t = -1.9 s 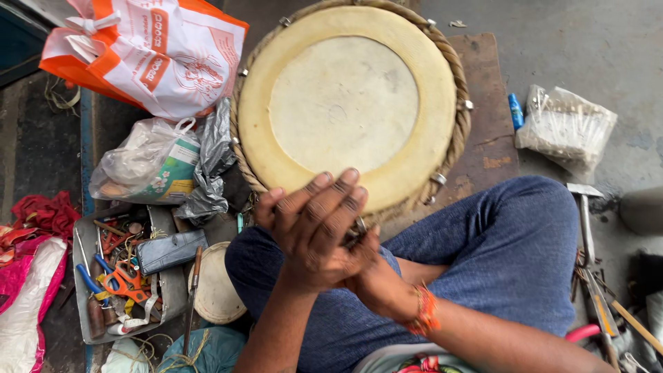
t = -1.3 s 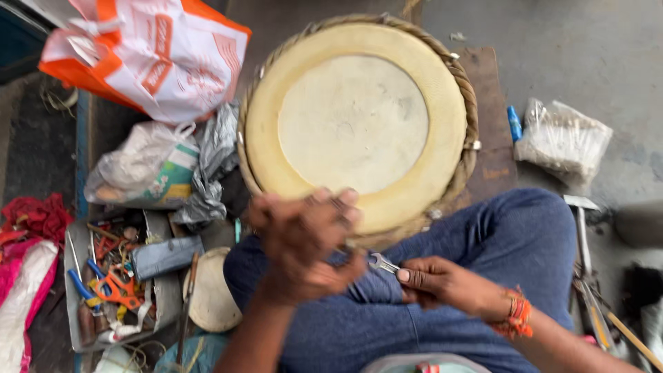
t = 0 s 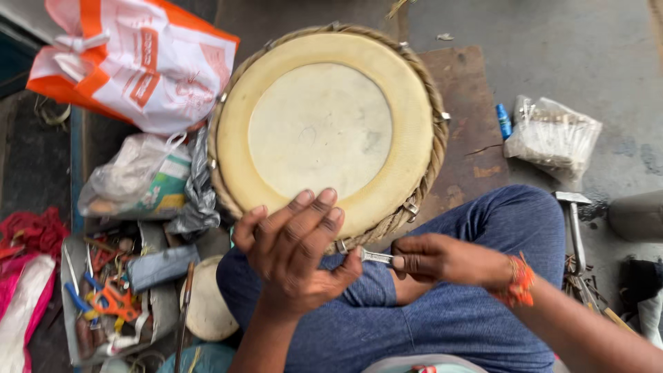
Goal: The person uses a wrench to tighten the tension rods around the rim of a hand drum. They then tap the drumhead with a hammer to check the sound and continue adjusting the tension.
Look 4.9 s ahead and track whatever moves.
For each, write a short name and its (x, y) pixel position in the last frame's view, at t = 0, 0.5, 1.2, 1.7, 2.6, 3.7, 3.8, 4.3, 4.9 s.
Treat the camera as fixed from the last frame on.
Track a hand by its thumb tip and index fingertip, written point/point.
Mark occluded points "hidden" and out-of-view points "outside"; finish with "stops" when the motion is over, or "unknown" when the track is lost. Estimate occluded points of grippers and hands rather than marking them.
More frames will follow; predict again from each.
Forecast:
hand drum with cream head: (326, 135) (330, 134) (329, 129) (332, 134) (328, 121) (325, 124) (324, 124) (328, 126) (324, 121)
small steel wrench: (394, 260) (383, 280) (367, 310) (382, 284) (370, 286) (352, 309) (320, 308) (343, 304) (371, 300)
left hand: (358, 240)/(339, 215) (359, 238)/(340, 211) (352, 238)/(337, 214) (359, 248)/(342, 221) (342, 248)/(332, 194) (362, 230)/(342, 202) (363, 229)/(343, 203) (367, 237)/(346, 210) (325, 236)/(314, 197)
right hand: (400, 260)/(412, 271) (323, 290)/(306, 280) (364, 328)/(356, 324) (382, 305)/(365, 292) (371, 291)/(361, 290) (348, 321)/(339, 315) (331, 294)/(318, 283) (337, 285)/(323, 283) (376, 300)/(376, 311)

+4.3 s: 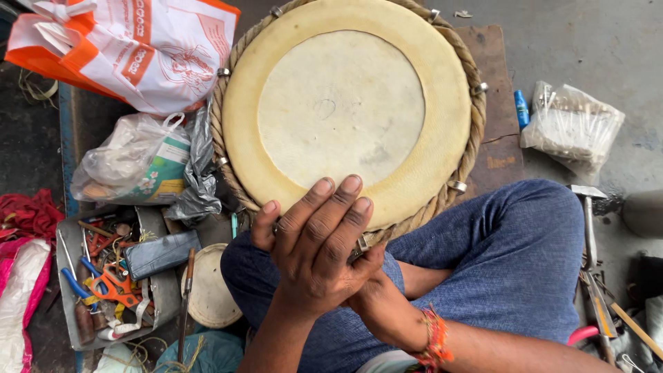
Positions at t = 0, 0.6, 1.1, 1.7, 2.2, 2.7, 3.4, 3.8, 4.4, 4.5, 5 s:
hand drum with cream head: (347, 114) (343, 108) (335, 106) (339, 106) (338, 110) (336, 105) (336, 109) (336, 104) (350, 110) stops
small steel wrench: (351, 297) (379, 293) (384, 287) (389, 281) (372, 290) (353, 300) (393, 252) (390, 271) (385, 304) (383, 303) (336, 294)
left hand: (385, 235)/(365, 207) (339, 232)/(331, 193) (416, 204)/(383, 164) (375, 222)/(358, 184) (371, 229)/(359, 195) (362, 221)/(349, 189) (364, 223)/(351, 189) (361, 223)/(347, 188) (305, 228)/(313, 183) (318, 243)/(317, 181) (390, 227)/(358, 178)
right hand: (344, 277)/(330, 274) (385, 293)/(384, 304) (366, 242)/(349, 236) (390, 288)/(380, 287) (370, 263)/(357, 269) (353, 302)/(338, 292) (395, 252)/(391, 261) (319, 269)/(307, 259) (380, 311)/(378, 320) (377, 312)/(370, 316) (347, 271)/(331, 272)

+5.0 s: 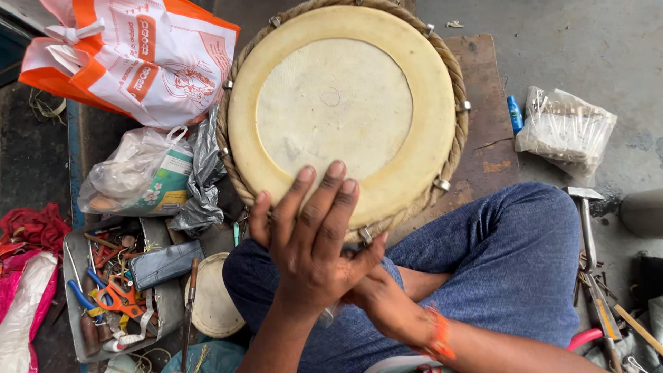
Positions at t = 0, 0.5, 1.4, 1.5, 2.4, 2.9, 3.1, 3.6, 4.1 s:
small steel wrench: (337, 300) (397, 278) (402, 252) (404, 271) (385, 287) (374, 297) (335, 289) (334, 293) (392, 283)
left hand: (385, 231)/(352, 185) (381, 222)/(353, 180) (380, 230)/(354, 191) (383, 227)/(357, 185) (377, 242)/(350, 198) (368, 227)/(344, 187) (369, 221)/(344, 181) (375, 231)/(351, 191) (369, 226)/(347, 185)
right hand: (347, 278)/(332, 279) (402, 282)/(387, 283) (406, 250)/(421, 269) (402, 274)/(402, 285) (367, 271)/(364, 290) (371, 305)/(368, 303) (332, 289)/(324, 275) (352, 257)/(335, 257) (392, 291)/(379, 294)

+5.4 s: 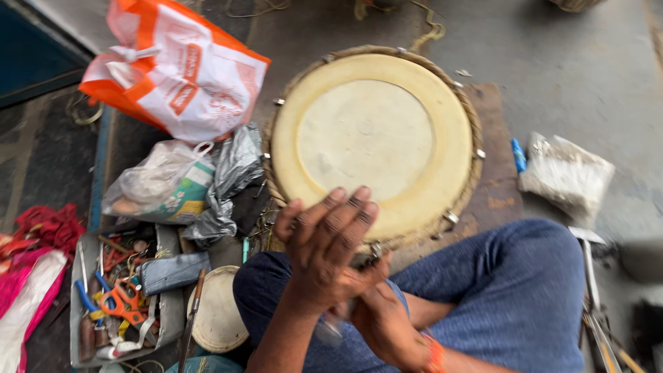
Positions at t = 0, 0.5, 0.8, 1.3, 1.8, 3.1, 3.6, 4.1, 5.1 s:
hand drum with cream head: (371, 148) (368, 143) (368, 143) (371, 146) (369, 147) (366, 147) (368, 149) (369, 148) (349, 142)
small steel wrench: (340, 311) (397, 301) (352, 319) (374, 296) (394, 276) hidden (422, 310) (420, 298) (332, 309)
left hand: (391, 247)/(372, 207) (384, 240)/(368, 200) (383, 239)/(366, 200) (388, 245)/(370, 206) (384, 246)/(369, 207) (379, 248)/(363, 212) (403, 270)/(370, 161) (445, 239)/(382, 165) (386, 237)/(373, 196)
right hand: (363, 280)/(340, 270) (399, 308)/(390, 314) (348, 316)/(347, 312) (347, 277)/(328, 266) (397, 276)/(407, 297) (391, 281)/(405, 302) (420, 311)/(398, 297) (415, 294)/(399, 294) (349, 277)/(333, 269)

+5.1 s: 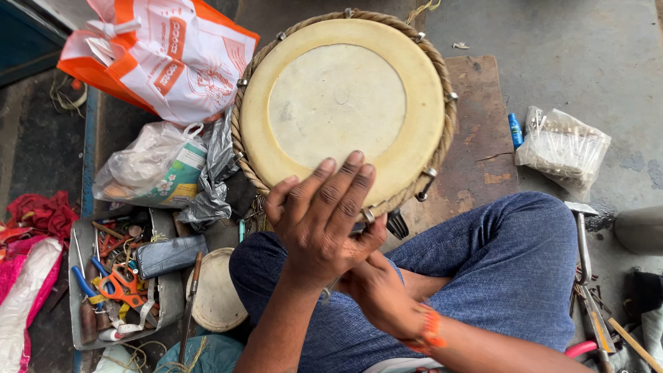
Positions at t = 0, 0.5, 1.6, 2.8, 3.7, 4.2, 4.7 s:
small steel wrench: (331, 285) (403, 254) (402, 246) (406, 263) (395, 247) (456, 249) (475, 182)
left hand: (382, 212)/(368, 170) (380, 211)/(366, 169) (380, 217)/(368, 178) (372, 225)/(362, 187) (365, 230)/(354, 195) (326, 236)/(274, 155) (343, 247)/(207, 126)
right hand: (347, 254)/(331, 246) (406, 260)/(390, 256) (411, 245)/(407, 246) (411, 266)/(399, 269) (398, 247)/(399, 264) (460, 256)/(456, 263) (472, 183)/(461, 187)

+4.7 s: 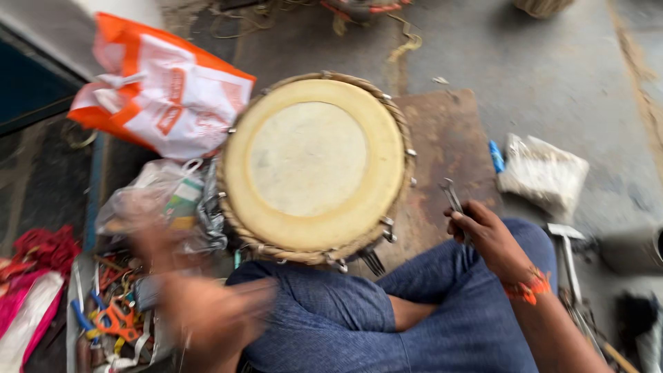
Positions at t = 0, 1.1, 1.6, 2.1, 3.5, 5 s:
hand drum with cream head: (314, 166) (325, 167) (281, 172) (269, 181) (349, 146) (358, 164)
small steel wrench: (458, 210) (381, 296) (432, 322) (369, 308) (228, 213) hidden
steel hammer: (575, 292) (575, 292) (575, 292) (575, 292) (393, 250) outside
left hand: (302, 284)/(188, 179) (352, 262)/(324, 219) (339, 264)/(301, 217) (383, 303)/(397, 313) (258, 199)/(249, 182) (311, 253)/(246, 197)
right hand: (455, 212)/(446, 216) (367, 300)/(367, 298) (434, 320)/(433, 314) (529, 242)/(524, 248) (393, 274)/(352, 221) (336, 16)/(322, 2)

